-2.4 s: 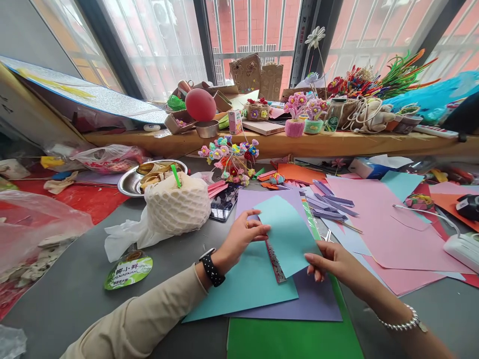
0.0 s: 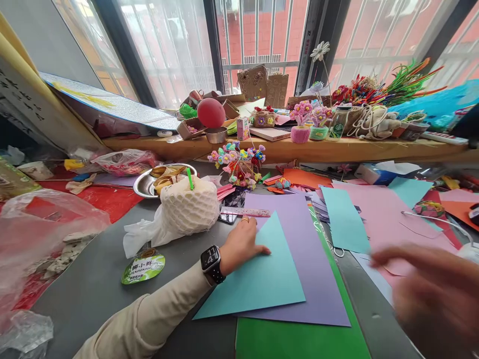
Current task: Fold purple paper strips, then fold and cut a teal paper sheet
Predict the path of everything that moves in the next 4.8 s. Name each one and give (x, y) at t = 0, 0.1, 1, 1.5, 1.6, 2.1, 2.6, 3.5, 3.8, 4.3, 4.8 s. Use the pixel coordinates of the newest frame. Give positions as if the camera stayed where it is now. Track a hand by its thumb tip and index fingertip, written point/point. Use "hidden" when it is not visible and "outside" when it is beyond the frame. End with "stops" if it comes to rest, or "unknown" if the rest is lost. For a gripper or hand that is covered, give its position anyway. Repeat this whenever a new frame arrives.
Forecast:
teal folded paper triangle: (262, 276) (263, 276) (264, 286) (271, 272) (274, 275) (273, 283) stops
small metal scissors: (334, 248) (334, 248) (334, 248) (340, 246) (341, 244) (321, 233) (297, 254) (287, 241) (292, 246) (294, 245) (312, 232)
left hand: (270, 254)/(258, 230) (268, 254)/(257, 231) (273, 255)/(265, 234) (278, 235)/(276, 236) (279, 237)/(277, 234) (281, 238)/(277, 228) (286, 239)/(286, 245) (278, 230)/(277, 237) (284, 236)/(282, 243) (275, 225)/(276, 232) (269, 227)/(266, 218)

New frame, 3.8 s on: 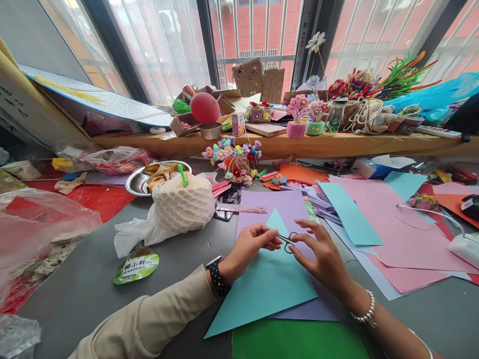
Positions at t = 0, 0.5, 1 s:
small metal scissors: (287, 240) (289, 240) (307, 226)
left hand: (279, 231)/(278, 238) (271, 220)/(271, 227) (264, 223)/(261, 214)
right hand: (295, 247)/(290, 241) (295, 247)/(299, 245) (302, 233)/(301, 243)

